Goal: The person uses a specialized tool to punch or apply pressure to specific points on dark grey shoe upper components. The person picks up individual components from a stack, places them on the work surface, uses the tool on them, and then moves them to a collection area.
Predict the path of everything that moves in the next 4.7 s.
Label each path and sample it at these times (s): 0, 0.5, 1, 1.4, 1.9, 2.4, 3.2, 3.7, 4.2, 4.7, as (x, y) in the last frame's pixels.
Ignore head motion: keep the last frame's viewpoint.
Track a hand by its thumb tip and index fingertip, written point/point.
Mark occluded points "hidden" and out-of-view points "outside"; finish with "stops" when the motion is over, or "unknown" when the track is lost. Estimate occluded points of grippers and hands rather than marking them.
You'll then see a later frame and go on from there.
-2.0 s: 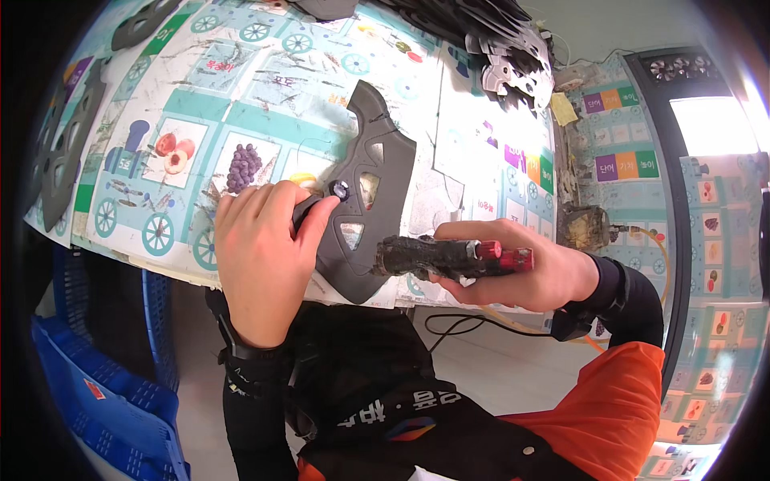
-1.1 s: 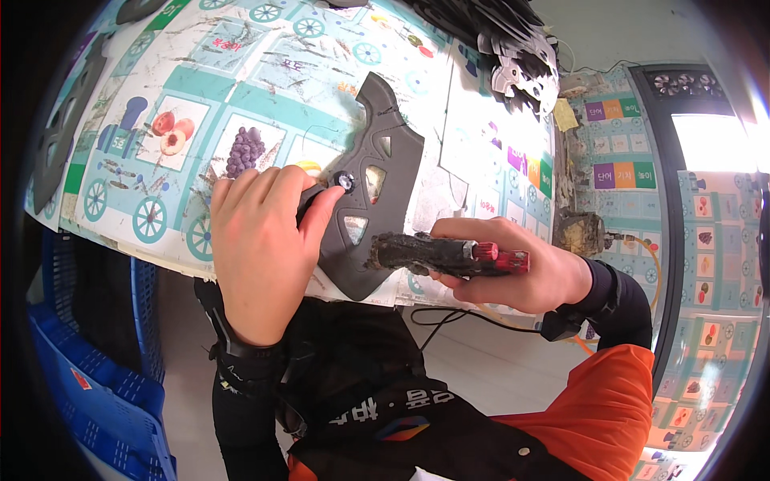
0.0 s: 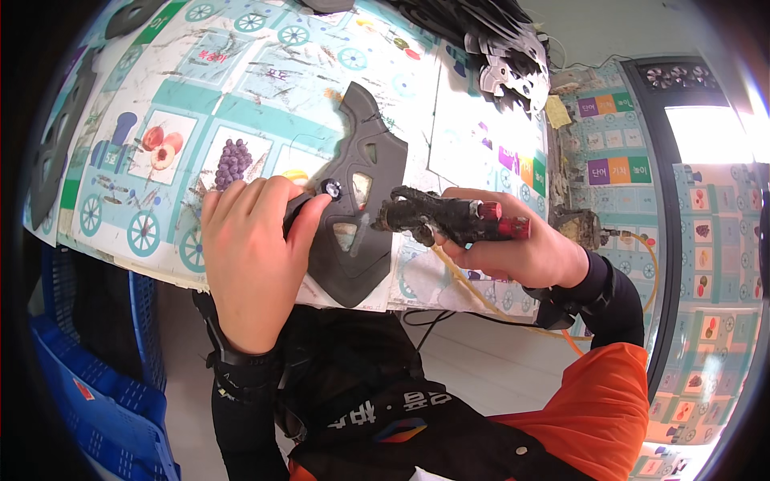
black and red spray gun: (455, 219) (465, 197) (469, 175) (472, 158) (462, 151) (464, 164) (455, 174) (456, 199) (451, 223) (433, 222)
right hand: (456, 259)/(433, 215) (465, 238)/(440, 212) (471, 222)/(455, 207) (470, 207)/(469, 207) (460, 197)/(445, 185) (465, 210)/(445, 193) (459, 222)/(434, 199) (457, 244)/(430, 189) (460, 262)/(433, 209) (446, 262)/(416, 203)

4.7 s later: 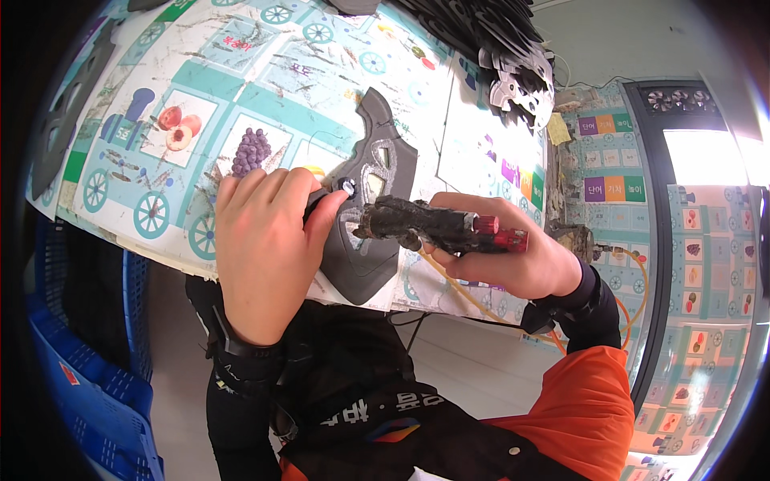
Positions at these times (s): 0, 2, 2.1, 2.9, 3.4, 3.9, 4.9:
black and red spray gun: (443, 226) (483, 196) stops
right hand: (455, 264)/(430, 206) (450, 286)/(456, 275) (441, 292)/(446, 284) (487, 292)/(489, 278) (341, 471)/outside (607, 469)/(695, 395) outside

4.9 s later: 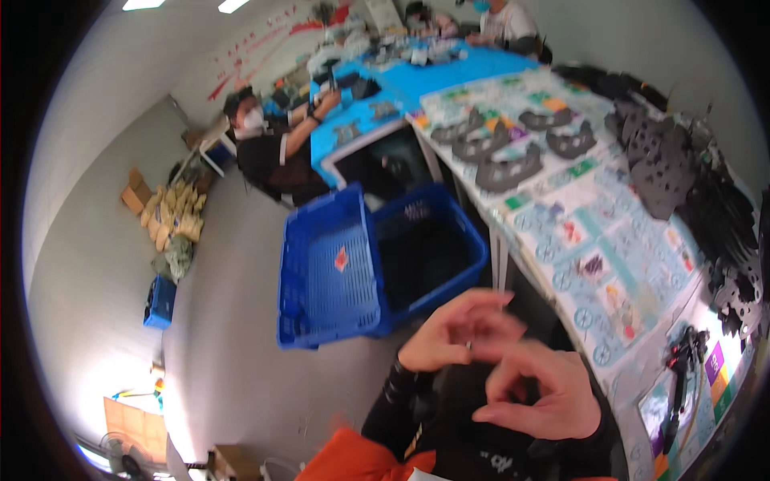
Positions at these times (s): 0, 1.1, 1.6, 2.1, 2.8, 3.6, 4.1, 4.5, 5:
left hand: (481, 352)/(503, 296) (547, 294)/(560, 248) (142, 369)/(140, 361) (460, 312)/(459, 266) (517, 285)/(522, 279) (616, 292)/(595, 303) (423, 385)/(476, 399) (543, 332)/(576, 270) (558, 332)/(572, 290)
right hand: (478, 416)/(479, 365) (669, 269)/(708, 202) (533, 368)/(517, 347) (703, 447)/(615, 439) (609, 360)/(611, 347) (639, 389)/(640, 385) (645, 388)/(643, 384) (599, 367)/(616, 342) (639, 310)/(648, 284)

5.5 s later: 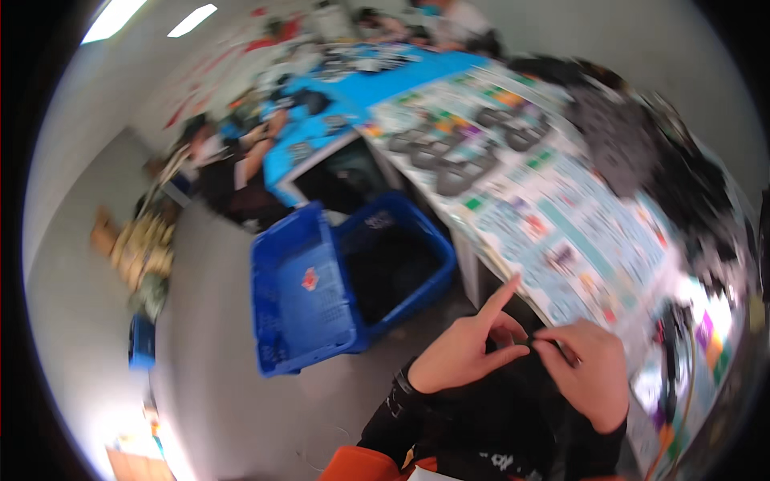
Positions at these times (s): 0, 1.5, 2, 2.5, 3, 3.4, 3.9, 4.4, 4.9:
left hand: (519, 350)/(525, 313) (240, 347)/(208, 344) (428, 293)/(428, 282) (502, 320)/(505, 304) (494, 330)/(499, 314) (488, 331)/(493, 317) (541, 349)/(545, 282) (555, 362)/(587, 308) (190, 422)/(169, 381)
right hand: (544, 349)/(547, 336) (568, 321)/(459, 367) (584, 354)/(587, 355) (569, 346)/(574, 337) (525, 340)/(578, 274) (572, 349)/(587, 357) (599, 349)/(603, 333) (586, 354)/(584, 349) (709, 320)/(668, 279)

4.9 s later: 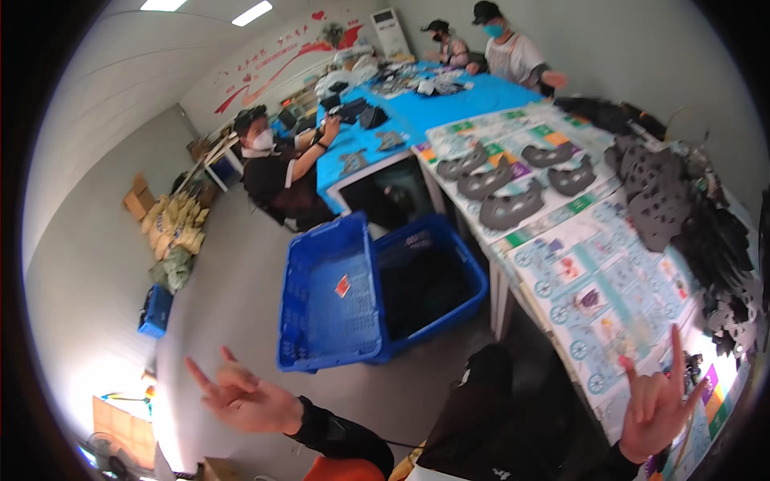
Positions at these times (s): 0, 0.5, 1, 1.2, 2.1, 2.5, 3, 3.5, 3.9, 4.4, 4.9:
left hand: (204, 397)/(192, 355) (509, 407)/(521, 382) (491, 377)/(501, 357) (499, 376)/(507, 351) (271, 384)/(305, 330) (579, 319)/(587, 308) (600, 316)/(609, 301) (601, 318)/(594, 323) (603, 308)/(592, 318) (604, 308)/(592, 317) (570, 300)/(575, 247)
right hand: (707, 370)/(675, 328) outside/(487, 467) (631, 343)/(690, 294) (618, 330)/(657, 276) (569, 372)/(567, 362) (617, 394)/(614, 389) (606, 400)/(605, 397) (625, 396)/(570, 374) (586, 388)/(582, 386) (593, 388)/(586, 388) (598, 386)/(592, 388)

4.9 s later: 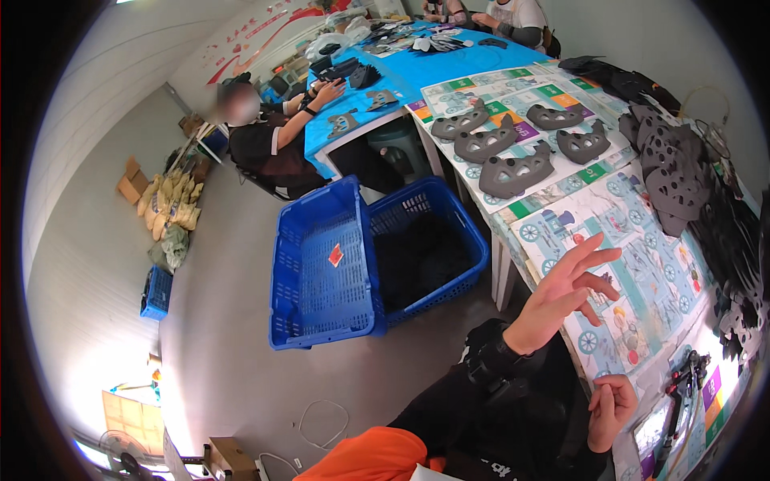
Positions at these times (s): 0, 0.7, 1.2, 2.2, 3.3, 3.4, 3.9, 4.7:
left hand: (587, 291)/(594, 228) (522, 266)/(554, 379) (554, 278)/(547, 369) (618, 341)/(613, 365) (619, 314)/(625, 306) (619, 312)/(625, 304) (600, 296)/(621, 265) (615, 313)/(616, 306)
right hand: (606, 382)/(599, 383) (681, 401)/(607, 435) unknown

